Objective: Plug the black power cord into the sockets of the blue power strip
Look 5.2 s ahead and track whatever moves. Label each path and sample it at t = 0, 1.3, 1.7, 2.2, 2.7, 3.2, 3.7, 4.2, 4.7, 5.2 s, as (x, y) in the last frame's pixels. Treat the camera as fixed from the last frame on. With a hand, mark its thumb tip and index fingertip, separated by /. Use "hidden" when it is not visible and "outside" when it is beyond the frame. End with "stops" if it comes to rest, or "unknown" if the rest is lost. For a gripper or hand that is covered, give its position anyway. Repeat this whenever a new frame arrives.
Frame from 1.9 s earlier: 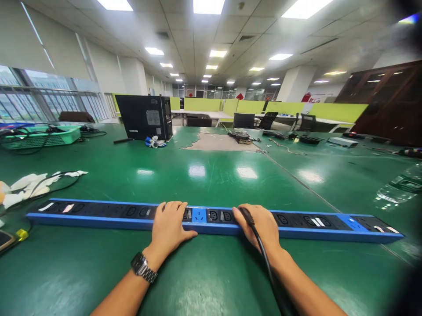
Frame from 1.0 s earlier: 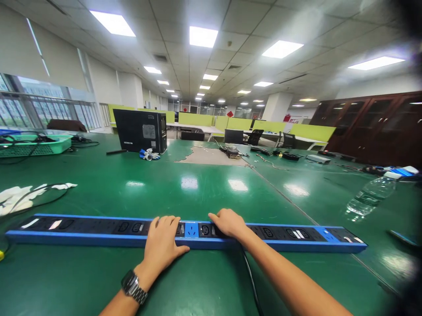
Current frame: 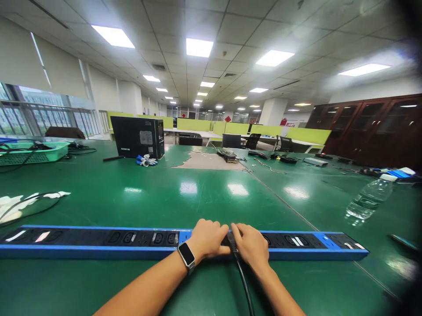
black power cord with plug: (231, 239) (231, 240) (232, 239) (232, 238) (225, 241) (195, 272) (133, 241) (140, 239) (124, 251) (141, 240)
left hand: (236, 251)/(221, 234) (210, 263)/(207, 230) (211, 263)/(207, 229) (210, 263)/(207, 228) (215, 261)/(217, 232) (195, 282)/(185, 278) (138, 239)/(143, 225) (134, 251)/(134, 221) (125, 251)/(133, 225) (146, 247)/(152, 228)
right hand: (233, 223)/(234, 237) (219, 234)/(221, 234) (219, 233)/(221, 234) (218, 232)/(220, 235) (212, 237)/(215, 228) (194, 278)/(185, 267) (194, 259)/(192, 260) (157, 225)/(156, 235) (127, 222)/(131, 230) (166, 224)/(169, 225)

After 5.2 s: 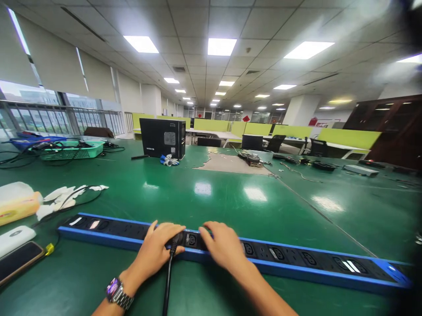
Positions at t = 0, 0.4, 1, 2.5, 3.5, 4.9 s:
black power cord with plug: (177, 241) (176, 240) (209, 227) (215, 257) (220, 247) (273, 262)
left hand: (181, 248)/(185, 230) (183, 244)/(184, 232) (217, 226)/(215, 215) (213, 255)/(210, 228) (211, 252)/(208, 226) (215, 262)/(208, 232)
right hand: (201, 228)/(201, 228) (224, 231)/(223, 240) (232, 229)/(225, 229) (200, 220)/(205, 230) (209, 250)/(219, 244) (261, 251)/(261, 247)

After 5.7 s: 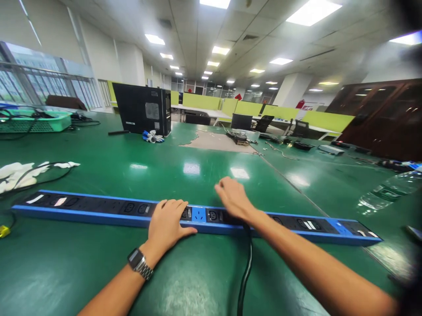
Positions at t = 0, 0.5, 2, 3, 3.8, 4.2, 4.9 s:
black power cord with plug: (246, 226) (246, 226) (305, 184) (148, 205) (151, 210) (155, 210) (154, 212)
left hand: (197, 228)/(190, 204) (200, 225)/(192, 204) (243, 230)/(232, 193) (159, 206)/(155, 196) (151, 211)/(157, 196) (161, 211)/(160, 198) (162, 214)/(163, 203)
right hand: (218, 181)/(221, 176) (225, 197)/(234, 197) (317, 189)/(313, 225) (236, 200)/(241, 217) (228, 204)/(236, 218) stops

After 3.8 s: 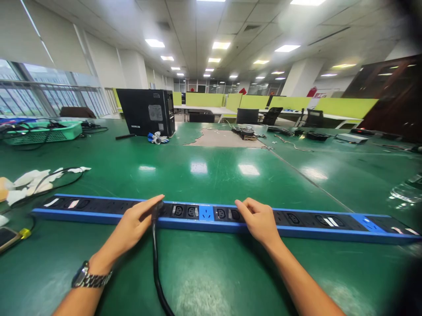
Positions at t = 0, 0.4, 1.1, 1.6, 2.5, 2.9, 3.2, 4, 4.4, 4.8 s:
black power cord with plug: (156, 212) (160, 211) (159, 213) (208, 215) (267, 213) (258, 213) (255, 215) (234, 197) (209, 213) (206, 212)
left hand: (157, 212)/(162, 197) (166, 212)/(165, 199) (168, 215)/(168, 203) (211, 216)/(213, 205) (223, 224)/(215, 206) (213, 217)/(211, 222) (216, 220)/(213, 227) (226, 196)/(235, 185) (203, 215)/(216, 207) (205, 215)/(211, 206)
right hand: (235, 202)/(244, 216) (236, 202)/(244, 217) (237, 202)/(244, 217) (236, 202)/(242, 217) (262, 205)/(256, 205) (256, 209)/(252, 208) (246, 211)/(245, 211) (261, 198)/(262, 209) stops

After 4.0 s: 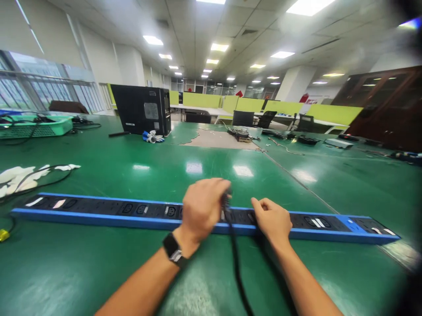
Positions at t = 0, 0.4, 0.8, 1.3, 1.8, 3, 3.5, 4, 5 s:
black power cord with plug: (226, 198) (201, 214) (198, 213) (180, 200) (152, 213) (238, 213) (249, 218) (144, 207) (201, 215)
left hand: (218, 197)/(227, 187) (195, 216)/(209, 208) (197, 216)/(204, 207) (181, 203)/(180, 190) (156, 217)/(162, 207) (242, 215)/(242, 205) (250, 222)/(252, 214) (152, 209)/(151, 195) (202, 217)/(207, 208)

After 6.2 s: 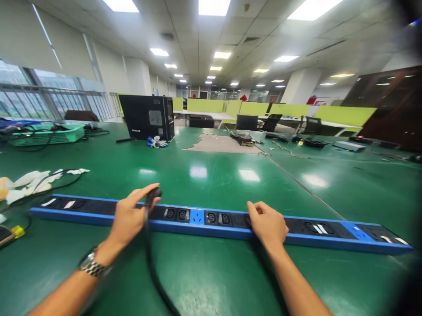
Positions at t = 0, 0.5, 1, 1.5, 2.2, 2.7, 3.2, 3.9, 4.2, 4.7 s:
black power cord with plug: (152, 197) (152, 211) (177, 210) (201, 216) (246, 219) (147, 210) (193, 213) (245, 219) (239, 217) (229, 204)
left hand: (161, 199)/(160, 186) (157, 214)/(160, 204) (184, 213)/(184, 203) (202, 217)/(204, 207) (251, 219)/(254, 212) (156, 213)/(157, 203) (197, 216)/(196, 205) (249, 219)/(248, 213) (245, 217)/(243, 211) (234, 211)/(232, 196)

